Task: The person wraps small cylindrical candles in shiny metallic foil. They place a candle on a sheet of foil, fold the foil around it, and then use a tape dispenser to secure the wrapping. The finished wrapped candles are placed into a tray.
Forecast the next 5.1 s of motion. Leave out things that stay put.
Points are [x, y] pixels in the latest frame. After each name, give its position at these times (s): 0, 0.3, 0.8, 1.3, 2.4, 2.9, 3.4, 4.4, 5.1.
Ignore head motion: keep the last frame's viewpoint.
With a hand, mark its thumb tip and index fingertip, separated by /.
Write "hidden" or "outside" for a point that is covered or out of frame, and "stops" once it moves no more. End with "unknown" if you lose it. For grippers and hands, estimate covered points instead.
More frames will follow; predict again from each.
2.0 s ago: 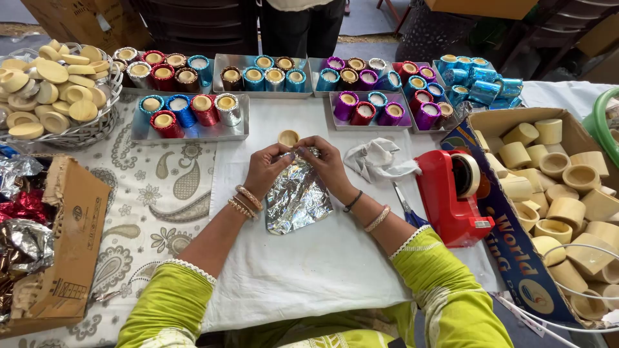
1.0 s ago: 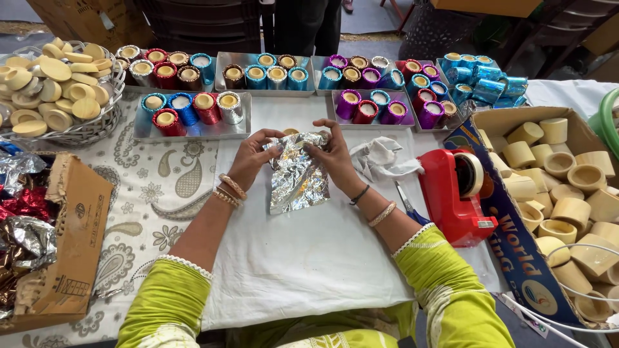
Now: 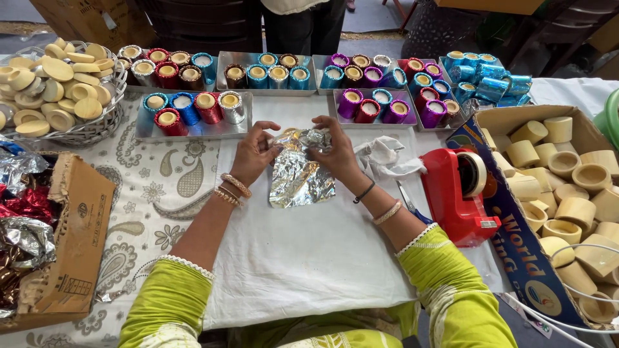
blue and silver foil sheet: [301, 170] [294, 188] [288, 184] [288, 183] [292, 184] [300, 186] [298, 181] [294, 158] [298, 156]
left hand: [282, 148]/[278, 128] [284, 157]/[287, 140] [281, 150]/[275, 135] [274, 163]/[275, 141] [279, 173]/[284, 141] [296, 170]/[291, 146] [293, 163]/[293, 153] [286, 160]/[283, 158] [287, 160]/[286, 159]
right hand: [306, 151]/[315, 120] [292, 187]/[289, 179] [294, 194]/[288, 188] [293, 192]/[275, 185] [294, 171]/[293, 158] [304, 153]/[305, 146] [303, 162]/[305, 154] [300, 180]/[304, 172] [306, 173]/[320, 150]

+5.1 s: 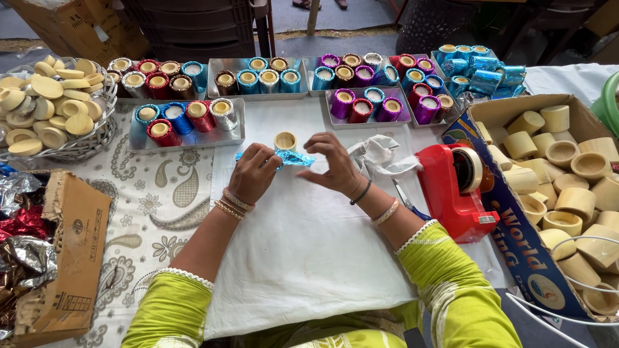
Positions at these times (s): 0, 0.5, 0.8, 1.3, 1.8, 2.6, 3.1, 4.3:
blue and silver foil sheet: [288, 158] [298, 156] [298, 154] [295, 161] [280, 152] [283, 151] stops
left hand: [278, 162]/[277, 161] [293, 168]/[287, 166] [298, 166]/[299, 157] [302, 174]/[296, 158] [309, 175]/[301, 174] [282, 151]/[283, 147] [286, 155]/[284, 145] [276, 154]/[273, 141]
right hand: [296, 174]/[309, 150] [301, 164]/[308, 157] [309, 161]/[309, 152] [301, 163]/[305, 151] [304, 150]/[311, 144] [301, 155]/[307, 152] [295, 158]/[297, 147] [306, 142]/[308, 137]

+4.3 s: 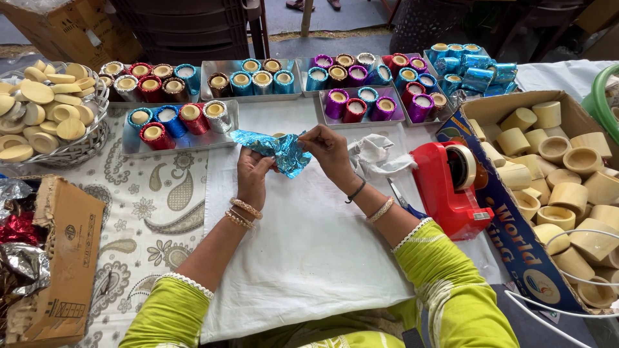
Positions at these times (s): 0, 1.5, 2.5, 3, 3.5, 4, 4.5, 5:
blue and silver foil sheet: [277, 150] [279, 149] [284, 147] [283, 150] [283, 152] [269, 148] [267, 147] [253, 143]
left hand: [271, 157]/[267, 144] [276, 155]/[275, 148] [284, 160]/[274, 145] [289, 161]/[276, 144] [280, 160]/[269, 140] [274, 153]/[266, 144] [266, 148]/[255, 136] [250, 137]/[232, 131]
right hand: [301, 144]/[302, 140] [286, 168]/[290, 152] [291, 161]/[293, 156] [293, 162]/[297, 154] [298, 154]/[306, 145] [286, 169]/[284, 161] [292, 176]/[281, 169] [296, 155]/[297, 147]

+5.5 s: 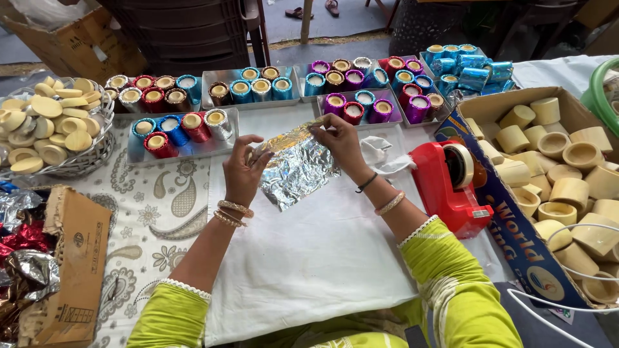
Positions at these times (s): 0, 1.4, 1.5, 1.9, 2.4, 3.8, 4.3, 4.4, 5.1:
blue and silver foil sheet: [295, 166] [305, 169] [303, 169] [297, 178] [308, 170] [296, 179] [300, 172] [302, 174] [297, 172]
small pale wooden cylinder candle: [277, 146] [277, 146] [277, 146] [277, 146] [277, 146] [262, 146] [303, 138] [303, 147] [302, 155]
left hand: [272, 151]/[260, 138] [274, 162]/[263, 151] [280, 169]/[269, 152] [267, 184]/[269, 168] [312, 213]/[315, 201] [310, 207]/[316, 188] [302, 188]/[291, 157] [300, 185]/[285, 153] [299, 189]/[290, 152]
right hand: [313, 130]/[314, 128] [312, 161]/[322, 152] [311, 182]/[321, 170] [328, 192]/[328, 179] [339, 171]/[337, 162] [260, 155]/[261, 134] [301, 148]/[312, 125] [301, 157]/[312, 136] [296, 175]/[295, 148]

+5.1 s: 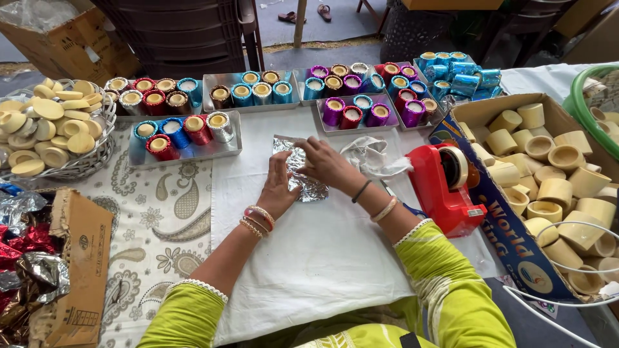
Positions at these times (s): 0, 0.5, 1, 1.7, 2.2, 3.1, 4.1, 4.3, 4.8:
blue and silver foil sheet: [299, 169] [299, 173] [300, 174] [303, 175] [303, 175] [311, 177] [310, 177] stops
small pale wooden cylinder candle: [306, 152] [305, 157] stops
left hand: [301, 186]/[292, 149] [301, 186]/[291, 149] [299, 186]/[290, 150] [294, 176]/[293, 155] [295, 179]/[300, 158] [305, 169]/[305, 136] [303, 170]/[299, 127] [304, 171]/[299, 127] [304, 172]/[307, 135]
right hand: [297, 173]/[297, 146] [297, 175]/[298, 139] [298, 176]/[300, 147] [307, 153]/[310, 146] [316, 151]/[319, 135] [317, 146]/[318, 131] [304, 154]/[303, 142] [305, 159]/[299, 146] [318, 166]/[317, 146]

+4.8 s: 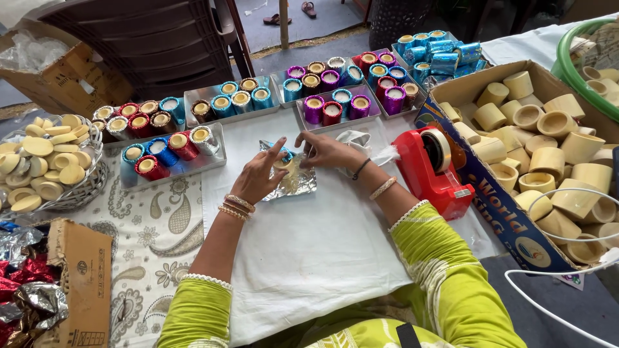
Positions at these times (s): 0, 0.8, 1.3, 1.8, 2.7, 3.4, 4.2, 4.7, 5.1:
left hand: [287, 174]/[283, 137] [286, 173]/[284, 142] [288, 174]/[282, 144] [282, 165]/[277, 143] [277, 172]/[270, 158] [282, 173]/[267, 152] [280, 171]/[273, 163] [279, 169]/[275, 162] [252, 160]/[257, 158]
right hand: [301, 166]/[299, 147] [296, 157]/[292, 146] [295, 165]/[286, 141] [298, 148]/[294, 136] [287, 147]/[281, 146] [283, 148]/[284, 149] [291, 168]/[295, 160] [291, 171]/[283, 157] [291, 170]/[284, 158]

